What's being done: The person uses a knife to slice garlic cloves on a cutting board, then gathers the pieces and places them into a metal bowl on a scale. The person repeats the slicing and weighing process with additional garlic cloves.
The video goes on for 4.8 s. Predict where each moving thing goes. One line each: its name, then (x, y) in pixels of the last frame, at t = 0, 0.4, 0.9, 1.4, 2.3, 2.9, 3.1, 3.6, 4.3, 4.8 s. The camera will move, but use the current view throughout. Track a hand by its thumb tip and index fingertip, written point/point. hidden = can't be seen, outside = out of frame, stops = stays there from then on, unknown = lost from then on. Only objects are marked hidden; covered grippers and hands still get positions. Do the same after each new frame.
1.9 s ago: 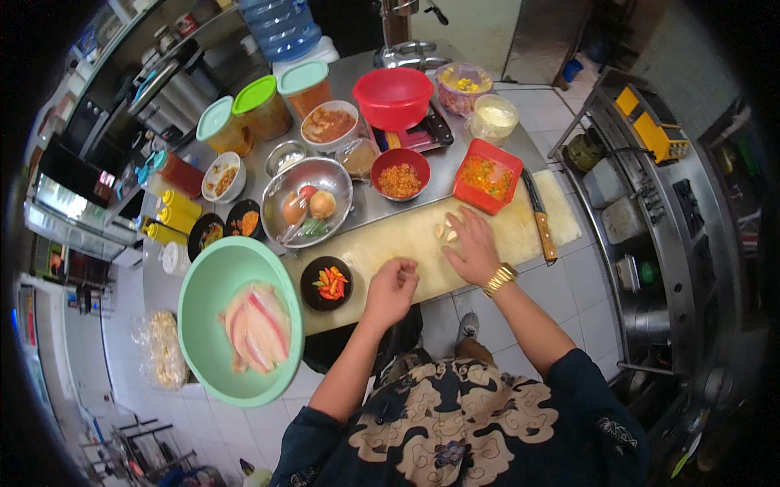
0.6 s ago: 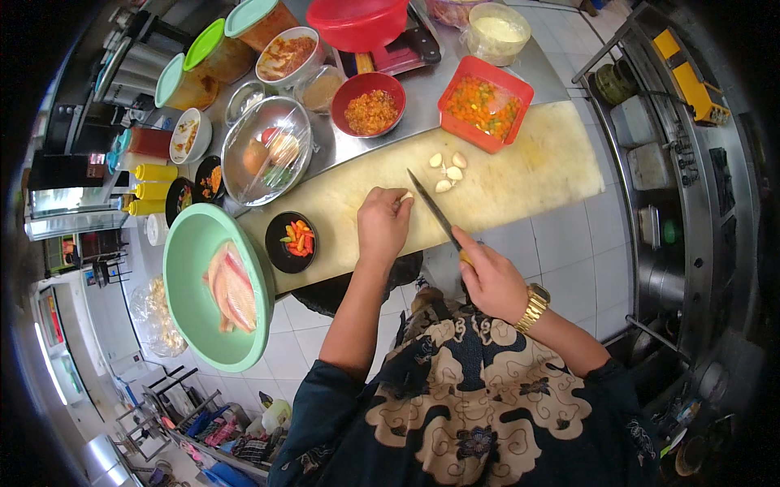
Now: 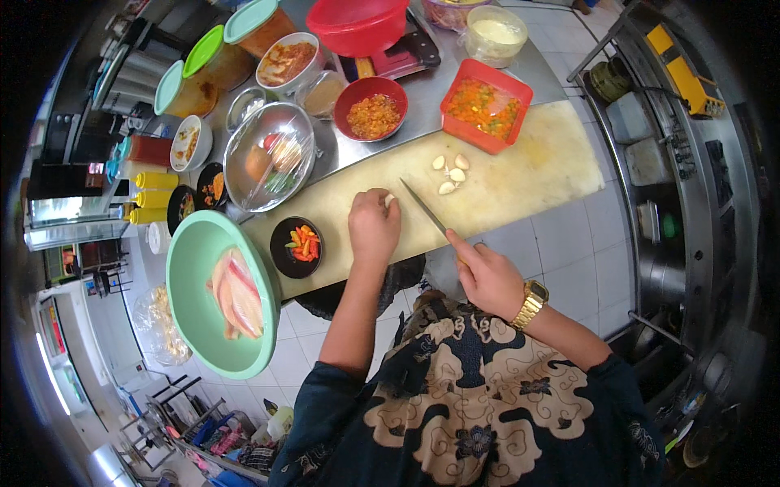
wooden-handled kitchen knife: (435, 220) (480, 216) (497, 217) (471, 218) (500, 219) (488, 224) (489, 220) (484, 221) (463, 211) (517, 220)
peeled garlic clove: (389, 198) (425, 190) hidden hidden hidden hidden hidden hidden hidden hidden
peeled garlic clove: (439, 162) (439, 162) (439, 162) (439, 162) (439, 162) (439, 162) (439, 162) (435, 180) (421, 180) hidden
left hand: (395, 201)/(389, 194) (427, 190)/(424, 188) (424, 205)/(418, 188) (445, 201)/(439, 192) (450, 197)/(447, 186) (429, 165)/(432, 154) (421, 173)/(426, 161) (427, 185)/(423, 175) (423, 185)/(416, 174) (446, 192)/(439, 191)
right hand: (464, 269)/(452, 228) (501, 266)/(497, 225) (511, 264)/(509, 226) (491, 266)/(486, 226) (516, 267)/(512, 228) (509, 272)/(502, 234) (500, 265)/(497, 228) (497, 265)/(493, 227) (476, 262)/(470, 221) (525, 267)/(524, 227)

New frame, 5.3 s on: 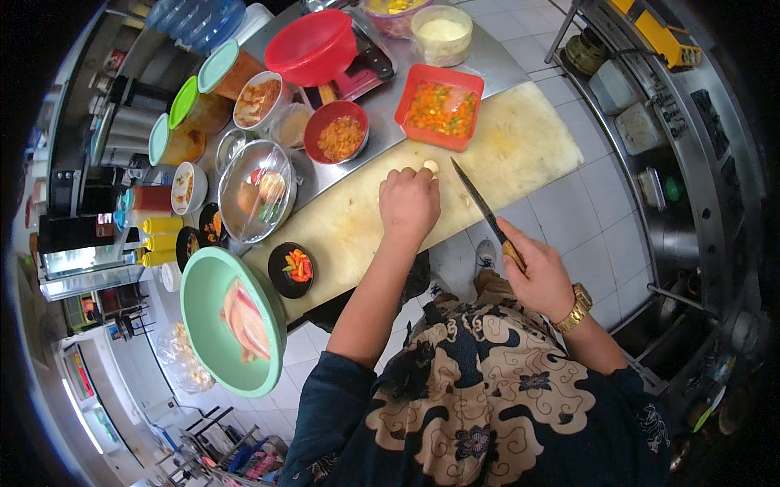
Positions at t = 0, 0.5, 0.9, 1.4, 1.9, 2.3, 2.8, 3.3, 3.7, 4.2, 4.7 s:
wooden-handled kitchen knife: (487, 214) (482, 213) (461, 220) (450, 220) (489, 211) (482, 214) (461, 220) (458, 221) (476, 215) (543, 163) (499, 157)
peeled garlic clove: (434, 178) (430, 191) (428, 203) (432, 203) hidden hidden hidden hidden hidden hidden hidden
peeled garlic clove: (430, 166) (430, 166) (430, 166) (430, 166) (431, 163) (430, 186) (435, 209) (439, 210) (380, 218) hidden hidden
left hand: (436, 185)/(427, 181) (432, 199)/(428, 187) (429, 210)/(425, 199) (430, 211)/(428, 208) (426, 179)/(423, 168) (426, 185)/(425, 177) (437, 214)/(435, 207) (440, 215)/(438, 213) (379, 217)/(376, 209) (420, 195)/(403, 189) (409, 188)/(401, 195)
right hand: (509, 257)/(503, 218) (505, 257)/(498, 217) (487, 266)/(478, 227) (474, 270)/(465, 228) (505, 258)/(503, 215) (502, 262)/(497, 222) (488, 272)/(477, 233) (490, 280)/(475, 238) (508, 257)/(492, 221) (551, 199)/(558, 179) (470, 198)/(470, 175)

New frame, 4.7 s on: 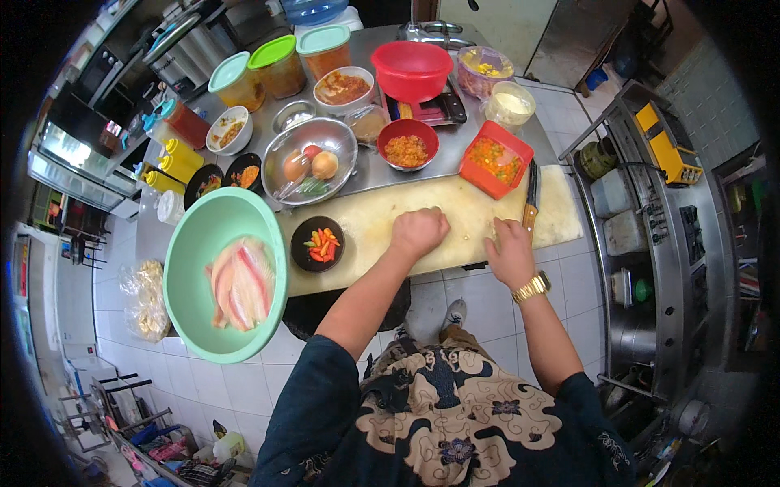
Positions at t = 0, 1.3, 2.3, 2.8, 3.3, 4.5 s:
handful of peeled garlic cloves: (436, 214) (353, 368) (185, 416) (143, 400) (122, 389) (79, 347)
left hand: (440, 216)/(429, 221) (333, 357)/(348, 358) (167, 417)/(171, 418) (222, 449)/(226, 448) (115, 387)/(116, 387) (74, 349)/(74, 347)
right hand: (490, 241)/(496, 222) (367, 307)/(365, 300) (240, 344)/(241, 337) (140, 382)/(139, 382) (156, 305)/(158, 297) (103, 304)/(106, 300)

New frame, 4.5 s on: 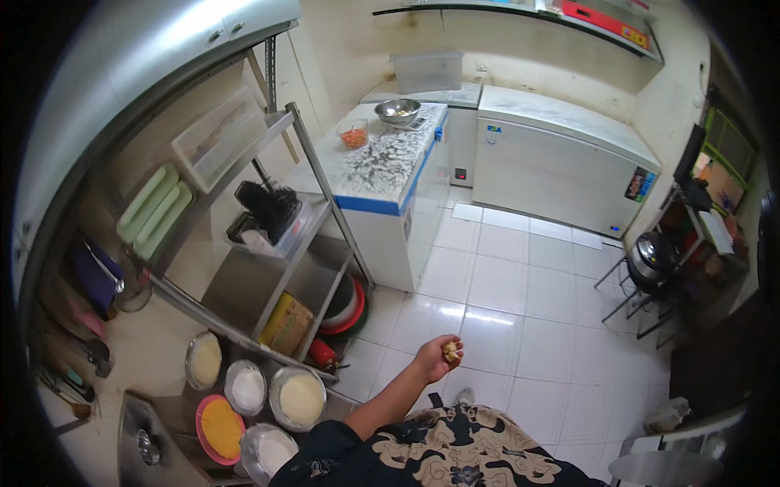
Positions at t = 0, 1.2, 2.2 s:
handful of peeled garlic cloves: (452, 352) (398, 121) (407, 123)
left hand: (450, 335)/(456, 338) (395, 108)/(394, 114) (484, 140)/(483, 144)
right hand: (525, 454)/(531, 452) (527, 194)/(530, 199) (535, 205)/(538, 209)

